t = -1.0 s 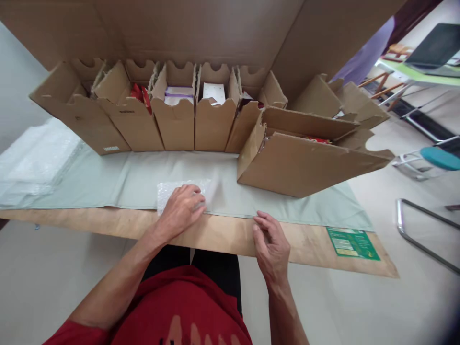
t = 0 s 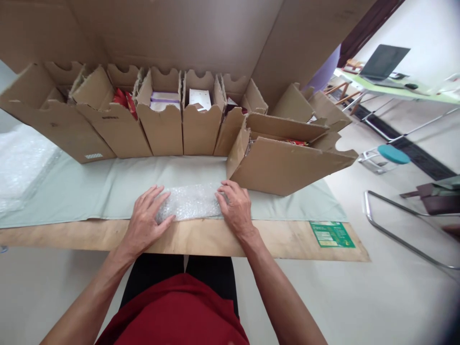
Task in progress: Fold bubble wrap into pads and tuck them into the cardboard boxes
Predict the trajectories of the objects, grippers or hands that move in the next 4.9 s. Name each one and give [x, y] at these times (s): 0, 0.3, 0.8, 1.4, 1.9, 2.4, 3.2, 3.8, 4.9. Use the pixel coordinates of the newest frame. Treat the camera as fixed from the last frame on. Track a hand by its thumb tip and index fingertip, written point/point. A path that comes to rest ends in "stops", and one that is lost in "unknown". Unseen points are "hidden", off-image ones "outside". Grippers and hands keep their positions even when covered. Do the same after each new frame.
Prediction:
bubble wrap sheet: [190, 202] [187, 209] [186, 197] [185, 210] [186, 212] [186, 209] [185, 212] [192, 210] [189, 209]
left hand: [171, 211]/[171, 191] [156, 220]/[149, 184] [147, 198]/[148, 196] [128, 210]/[145, 203] [176, 215]/[166, 191] [186, 203]/[184, 184] [150, 242]/[157, 219] [156, 214]/[154, 216] [163, 191]/[165, 180]
right hand: [219, 193]/[215, 194] [226, 228]/[226, 229] [231, 197]/[226, 196] [242, 207]/[229, 202] [199, 209]/[200, 190] [192, 201]/[192, 184] [222, 224]/[215, 227] [222, 210]/[223, 198] [222, 222]/[220, 211]

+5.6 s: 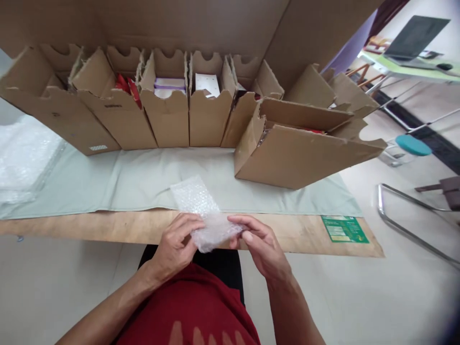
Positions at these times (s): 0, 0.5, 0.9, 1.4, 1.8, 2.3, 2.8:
bubble wrap sheet: [203, 214] [194, 207] [193, 204] [189, 209] [189, 208] [182, 224] [218, 250]
left hand: [195, 231]/[206, 227] [181, 218]/[179, 204] [178, 214]/[175, 199] [176, 230]/[182, 222] [175, 211]/[177, 199] [177, 225]/[176, 209] [207, 247]/[206, 217]
right hand: [240, 230]/[229, 218] [207, 215]/[207, 199] [210, 215]/[210, 201] [203, 220]/[194, 219] [198, 225]/[191, 217] [193, 231]/[186, 226] [226, 244]/[220, 240]

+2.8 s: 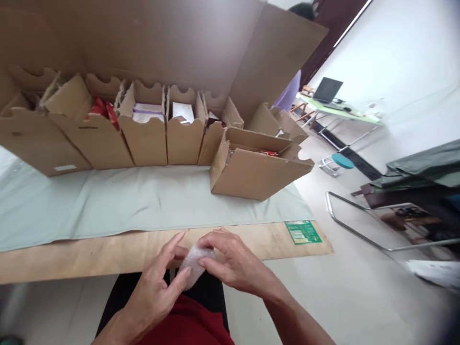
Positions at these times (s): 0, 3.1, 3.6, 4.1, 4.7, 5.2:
cardboard box with orange snack bag: [257, 168] [233, 202] [257, 187] [260, 160] [258, 146] [254, 140]
bubble wrap sheet: [194, 265] [256, 120] stops
left hand: [184, 264]/[182, 232] [196, 241]/[190, 219] [230, 226]/[229, 206] [243, 201]/[237, 178] [237, 196]/[239, 177] [230, 203]/[235, 196]
right hand: [201, 258]/[196, 254] [279, 201]/[269, 189] [267, 217]/[257, 201] [288, 172]/[267, 166] [255, 185]/[250, 177] [240, 176]/[242, 160]

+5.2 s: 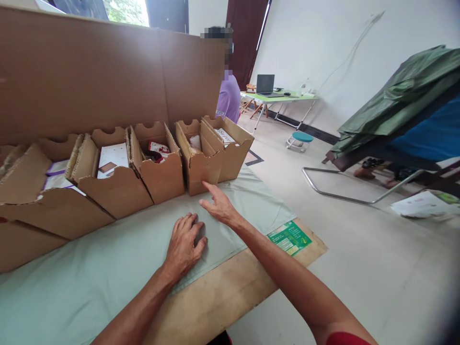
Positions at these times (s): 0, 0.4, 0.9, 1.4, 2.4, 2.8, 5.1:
cardboard box with orange snack bag: [199, 161] [198, 156] [190, 137] stops
cardboard box with dark red packet: [158, 165] [158, 165] [157, 165] [155, 169] [223, 240] [220, 194] [228, 178]
left hand: [200, 238]/[204, 225] [201, 238]/[205, 226] [200, 235]/[202, 226] [189, 271]/[192, 260] [185, 276]/[170, 235] [201, 243]/[182, 206] unknown
right hand: [200, 202]/[199, 183] [201, 196]/[201, 179] [162, 165]/[156, 158] [153, 176]/[146, 175] [255, 286]/[263, 248] [249, 212]/[249, 192] unknown

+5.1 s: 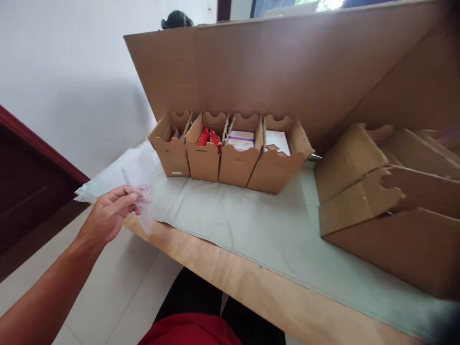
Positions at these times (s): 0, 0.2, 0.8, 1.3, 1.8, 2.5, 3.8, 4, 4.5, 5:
bubble wrap sheet: [144, 206] [203, 241] [257, 301] [265, 266] [259, 262] [269, 287] [269, 273] [277, 272] [274, 267] [267, 253]
left hand: [139, 193]/[137, 196] [184, 219]/[183, 220] [234, 227]/[229, 228] [242, 239]/[247, 220] [222, 272]/[234, 249] [219, 276]/[233, 277] [231, 238]/[239, 225] [253, 226]/[262, 216] [259, 301]/[271, 298] [255, 262]/[256, 242]

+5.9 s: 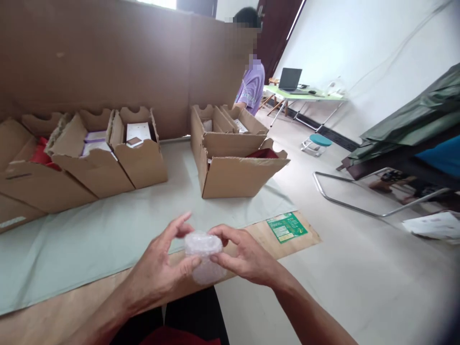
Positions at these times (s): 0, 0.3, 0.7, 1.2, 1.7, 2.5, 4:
cardboard box with dark red packet: [241, 170] [241, 168] [238, 168] [239, 166] [235, 170] [205, 214] [208, 172]
bubble wrap sheet: [204, 255] [257, 218] [289, 152] [248, 167] [241, 177] [219, 209] hidden
left hand: [194, 247]/[190, 211] [216, 169]/[221, 153] [215, 182]/[226, 181] [213, 177]/[219, 163] [216, 178]/[207, 160] [140, 258]/[134, 235] unknown
right hand: [213, 255]/[207, 238] [263, 221]/[255, 210] [294, 154]/[290, 152] [264, 163]/[252, 162] [256, 176]/[257, 171] [240, 225]/[246, 206] [217, 205]/[222, 185]

